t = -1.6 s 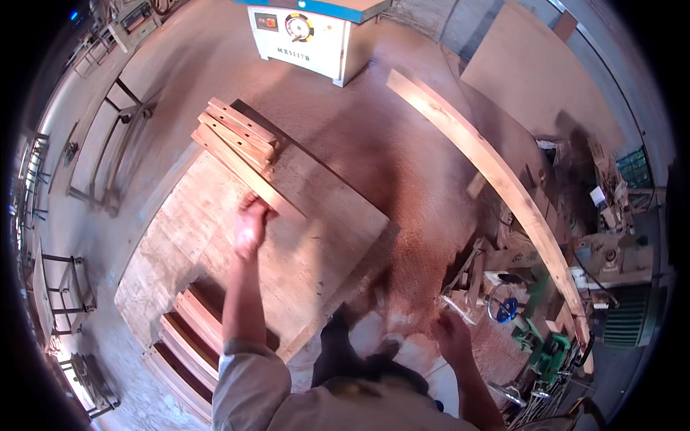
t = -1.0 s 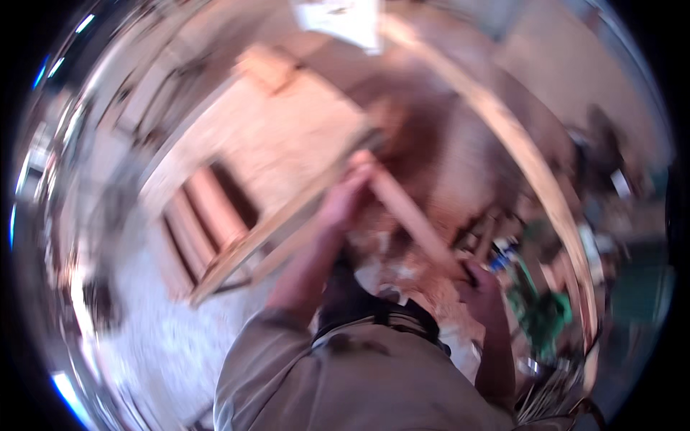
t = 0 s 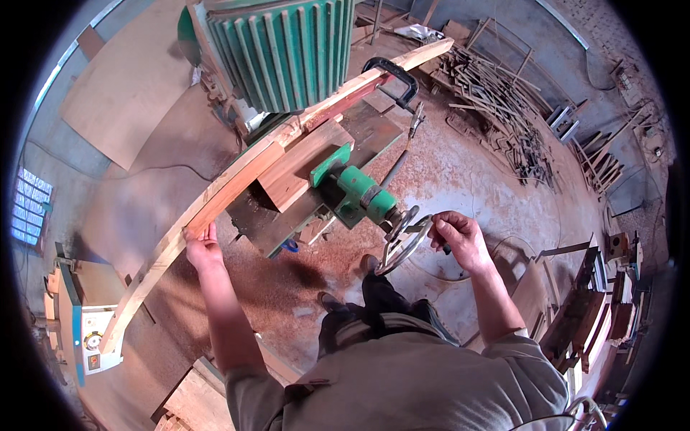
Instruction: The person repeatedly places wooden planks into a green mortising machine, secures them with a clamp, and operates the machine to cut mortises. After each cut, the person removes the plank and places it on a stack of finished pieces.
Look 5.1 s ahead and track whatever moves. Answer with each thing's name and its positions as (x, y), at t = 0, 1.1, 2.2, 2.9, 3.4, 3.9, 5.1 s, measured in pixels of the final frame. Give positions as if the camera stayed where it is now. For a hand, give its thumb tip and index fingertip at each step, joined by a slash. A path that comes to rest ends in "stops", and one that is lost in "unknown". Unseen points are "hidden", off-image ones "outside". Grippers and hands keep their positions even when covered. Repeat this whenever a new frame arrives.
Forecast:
reddish wooden plank: (234, 187) (257, 173) (259, 171) (255, 178) (256, 177) (254, 180) (257, 173)
green feed lever with white grip: hidden hidden hidden hidden (552, 59) (530, 113) hidden
metal clamp lever: (394, 170) (314, 229) (331, 219) stops
left hand: (185, 229)/(190, 220) (218, 206)/(219, 205) (217, 209)/(219, 206) (215, 209)/(216, 209) (216, 208)/(215, 210) (215, 209)/(215, 210) (225, 206)/(229, 204)
right hand: (440, 220)/(432, 223) (302, 225)/(313, 214) unknown

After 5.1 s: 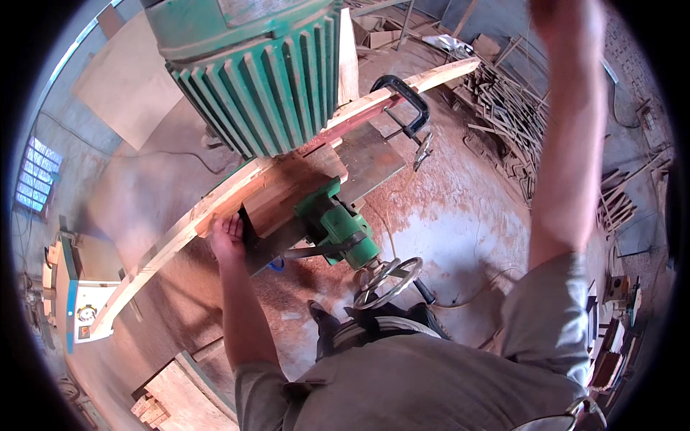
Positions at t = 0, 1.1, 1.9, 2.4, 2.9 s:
reddish wooden plank: (248, 191) (149, 267) (226, 227) (232, 199) (244, 193)
left hand: (213, 222)/(218, 219) (144, 270)/(136, 265) (178, 285)/(184, 278) (181, 239)/(185, 235) (195, 230)/(199, 227)
right hand: outside (247, 285)/(240, 240) (232, 263)/(234, 256) (375, 259)/(359, 254) (410, 235)/(394, 232)

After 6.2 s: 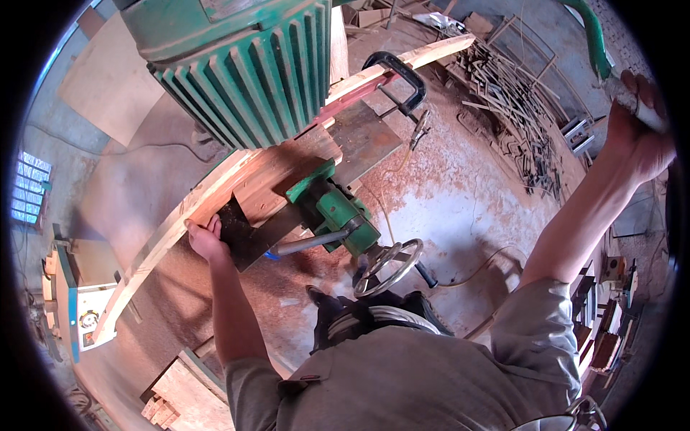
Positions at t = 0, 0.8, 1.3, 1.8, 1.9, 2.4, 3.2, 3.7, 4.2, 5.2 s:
reddish wooden plank: (237, 181) (238, 179) (237, 176) (240, 175) (240, 176) (237, 182) (201, 363) (220, 422) outside hidden
green feed lever with white grip: (608, 82) (546, 171) (515, 182) hidden hidden hidden hidden hidden hidden hidden
metal clamp lever: (309, 242) (309, 242) (309, 242) (309, 242) (309, 242) (388, 194) hidden hidden hidden hidden
left hand: (188, 219)/(198, 215) (187, 220)/(197, 216) (187, 218)/(199, 212) (211, 199)/(219, 197) (212, 201)/(219, 198) (206, 204)/(215, 201) (177, 373)/(178, 358) (224, 419)/(221, 417) outside (231, 425)/(229, 428)

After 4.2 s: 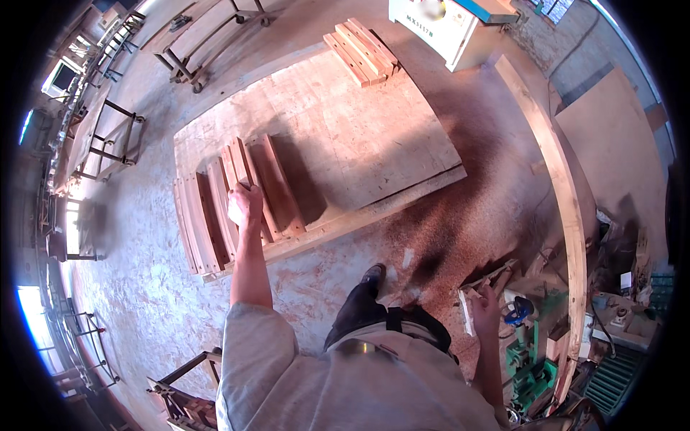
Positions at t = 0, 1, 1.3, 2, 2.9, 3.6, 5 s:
left hand: (252, 188)/(245, 190) (356, 178)/(347, 167) (417, 238)/(412, 230) (380, 293)/(378, 293) (378, 312)/(375, 311) (376, 316)/(374, 318) (364, 100)/(347, 94)
right hand: (473, 297)/(483, 285) (555, 394)/(553, 392) outside (522, 423)/(521, 420) (536, 422)/(532, 419) (521, 418)/(524, 413) (420, 114)/(429, 109)

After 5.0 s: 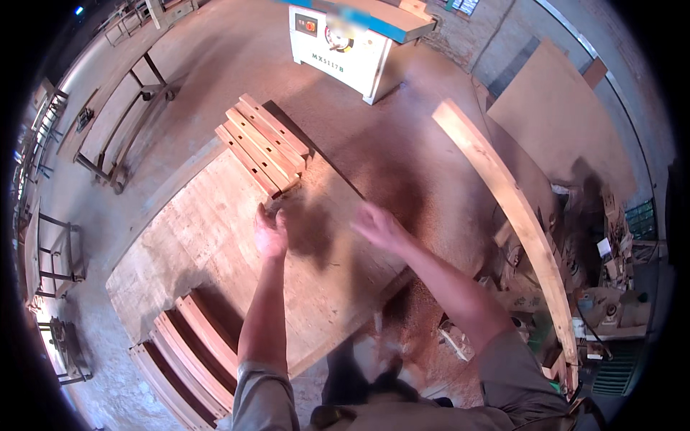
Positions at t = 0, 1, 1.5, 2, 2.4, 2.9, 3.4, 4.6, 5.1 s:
pale wooden plank: (250, 154) (293, 221) (321, 268) (324, 272) (330, 274) (336, 286) (468, 358) (556, 329) (553, 334)
stack of mortised wooden planks: (263, 147) (298, 212) (332, 259) (339, 259) stops
left hand: (281, 213)/(260, 206) (316, 288)/(306, 275) (329, 280)/(314, 282) (332, 273)/(332, 288) (334, 272)/(332, 283) (336, 286)/(339, 293) (419, 318)/(432, 301) (546, 299)/(542, 297) (551, 308)/(543, 304)
right hand: (352, 225)/(361, 206) (340, 250)/(350, 229) (377, 310)/(386, 305) (357, 323)/(362, 321) (367, 329)/(374, 318) (369, 353)/(379, 330) (492, 389)/(502, 371) outside outside

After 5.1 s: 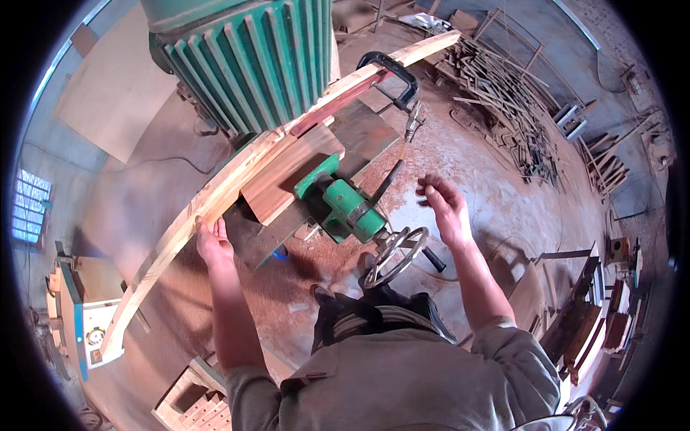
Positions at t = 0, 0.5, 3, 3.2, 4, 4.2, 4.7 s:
green feed lever with white grip: hidden hidden hidden (575, 61) (541, 143) (532, 153) (522, 155)
metal clamp lever: (386, 183) (304, 227) (316, 233) stops
right hand: (429, 188)/(423, 179) (290, 230)/(300, 228) unknown

